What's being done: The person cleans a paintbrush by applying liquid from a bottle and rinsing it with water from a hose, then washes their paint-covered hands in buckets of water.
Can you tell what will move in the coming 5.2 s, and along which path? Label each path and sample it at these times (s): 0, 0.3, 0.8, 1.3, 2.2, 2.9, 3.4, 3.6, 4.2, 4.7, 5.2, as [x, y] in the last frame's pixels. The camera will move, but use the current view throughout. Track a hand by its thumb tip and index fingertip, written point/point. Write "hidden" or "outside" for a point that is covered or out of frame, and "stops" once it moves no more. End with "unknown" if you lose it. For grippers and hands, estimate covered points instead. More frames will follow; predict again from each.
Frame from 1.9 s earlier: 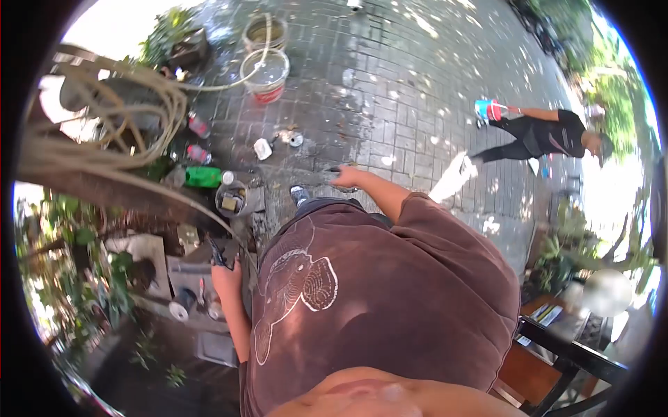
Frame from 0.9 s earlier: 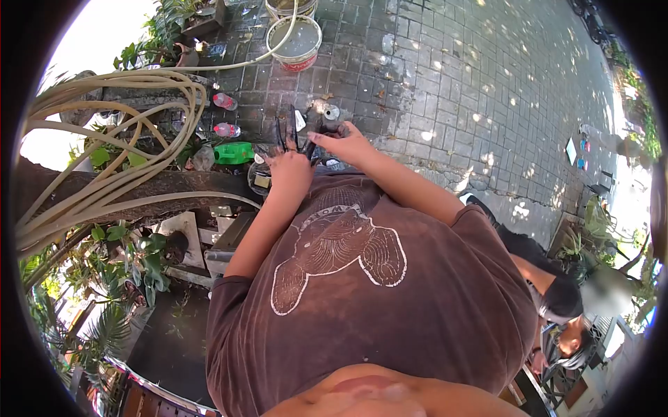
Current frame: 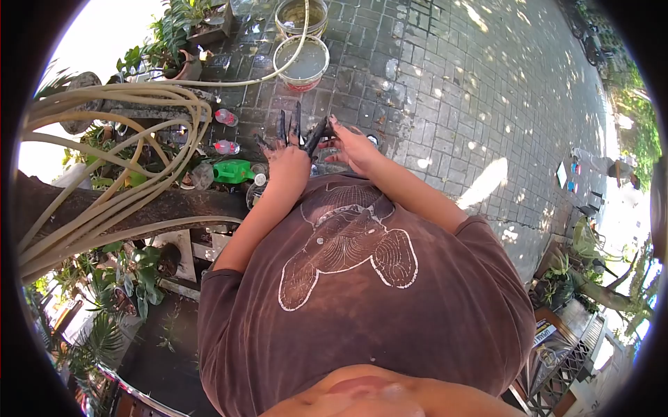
left hand: [310, 165]/[295, 161] [372, 147]/[357, 118] [441, 92]/[427, 59] [367, 149]/[370, 159] [365, 140]/[352, 153] [366, 134]/[350, 150] [375, 122]/[358, 127] [381, 120]/[364, 125] [536, 16]/outside unknown
right hand: [334, 118]/[322, 130] [443, 86]/[393, 99] [515, 76]/[492, 72] [435, 134]/[425, 149] [453, 153]/[450, 157] [478, 165]/[480, 166] [473, 129]/[471, 127] [463, 141]/[463, 131] [477, 135]/[481, 124] [462, 142]/[467, 129] [442, 149]/[449, 130]

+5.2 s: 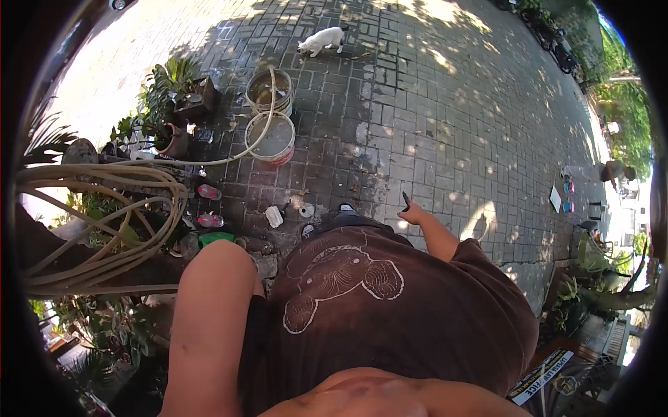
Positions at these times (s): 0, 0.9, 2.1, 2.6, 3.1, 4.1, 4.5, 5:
right hand: [397, 213]/[404, 192] [361, 194]/[368, 172] [392, 229]/[406, 217] [391, 206]/[399, 208] [259, 210]/[265, 172] [312, 147]/[307, 137] [400, 99]/[407, 69] [441, 153]/[420, 140]

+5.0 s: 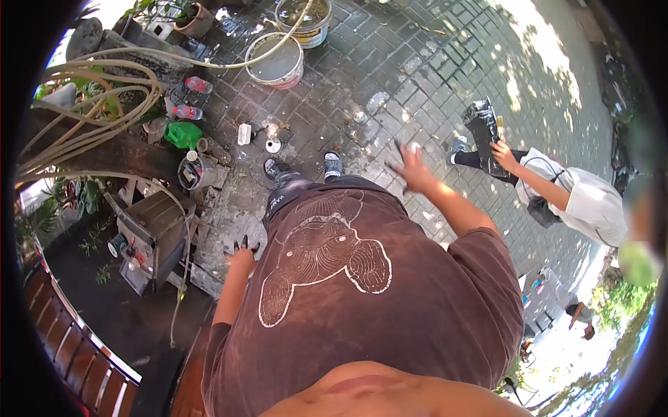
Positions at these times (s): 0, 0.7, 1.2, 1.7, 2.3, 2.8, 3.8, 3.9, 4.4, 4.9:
left hand: [259, 260]/[253, 242] [288, 263]/[285, 254] [265, 246]/[265, 237] [253, 219]/[256, 220] [244, 154]/[252, 149] [215, 207]/[219, 201] [262, 32]/[262, 34] [266, 25]/[266, 26] [264, 15]/[271, 12] [255, 15]/[262, 12]
right hand: [403, 192]/[388, 162] [401, 193]/[384, 164] [397, 163]/[414, 147] [391, 169]/[396, 158] [374, 169]/[378, 161] [364, 172]/[376, 161] [286, 2]/[289, 4] [294, 7]/[298, 9] [270, 4]/[272, 8] [264, 7]/[265, 9]

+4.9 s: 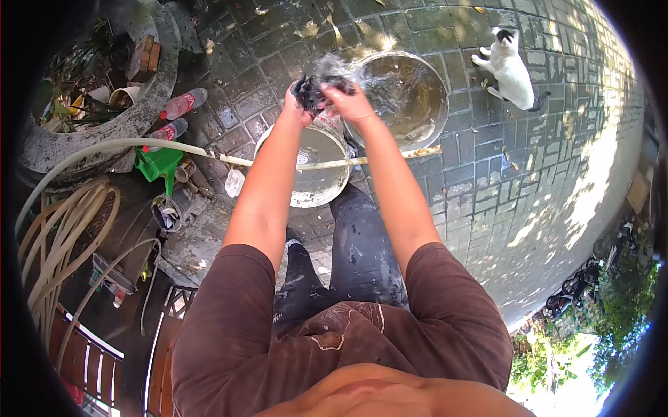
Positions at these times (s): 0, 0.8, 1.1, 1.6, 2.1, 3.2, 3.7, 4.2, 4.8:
left hand: [302, 76]/[322, 74] [310, 73]/[330, 81] [308, 81]/[321, 88] [313, 122]/[309, 92] [291, 257]/[305, 206] outside outside outside outside
right hand: [328, 88]/[329, 85] [343, 77]/[345, 81] [395, 90]/[390, 95] [290, 105]/[292, 94] [287, 226]/[298, 188] outside outside outside outside

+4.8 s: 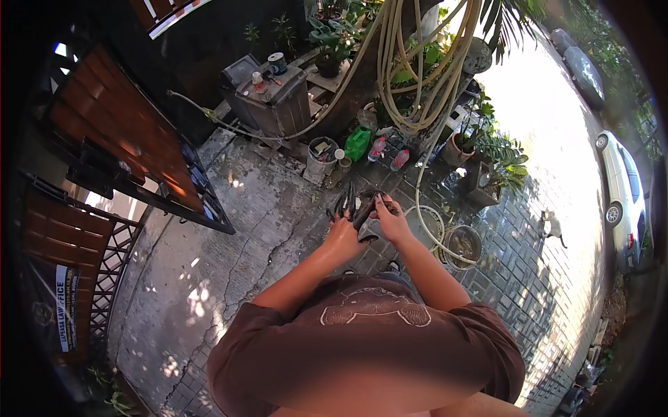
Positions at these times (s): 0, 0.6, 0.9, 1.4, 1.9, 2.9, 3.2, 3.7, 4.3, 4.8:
left hand: [368, 241]/[367, 207] [354, 248]/[352, 224] [303, 255]/[302, 251] [287, 277]/[285, 278] [299, 222]/[299, 221] [205, 162]/[201, 148] [206, 162]/[205, 157] [233, 122]/[237, 116] [230, 92]/[234, 90] [222, 92]/[228, 88]
right hand: [377, 197]/[371, 199] [375, 203]/[364, 217] [423, 259]/[422, 270] [444, 328]/[444, 333] [446, 227]/[446, 229] [284, 155]/[286, 154] [289, 153]/[292, 152] [237, 103]/[245, 92] [234, 75]/[236, 78] [228, 74]/[229, 76]

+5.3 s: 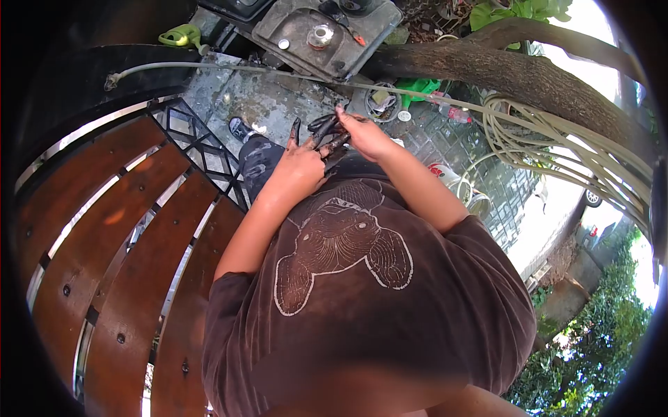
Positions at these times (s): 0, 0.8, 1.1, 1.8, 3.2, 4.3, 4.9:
black paintbrush with orange-tipped handle: [342, 22] [342, 22] [342, 22] [356, 34] [429, 93] [413, 64] [397, 77]
left hand: [325, 180]/[329, 157] [238, 205]/[231, 203] [234, 219]/[232, 217] [225, 212]/[221, 215] [463, 97]/[461, 72] [397, 49]/[405, 28] [250, 28]/[307, 1]
right hand: [339, 108]/[324, 126] [413, 137]/[417, 135] [360, 46]/[371, 39] [368, 51]/[367, 54] [451, 133]/[445, 120] [437, 113]/[428, 112] [447, 119]/[435, 114]

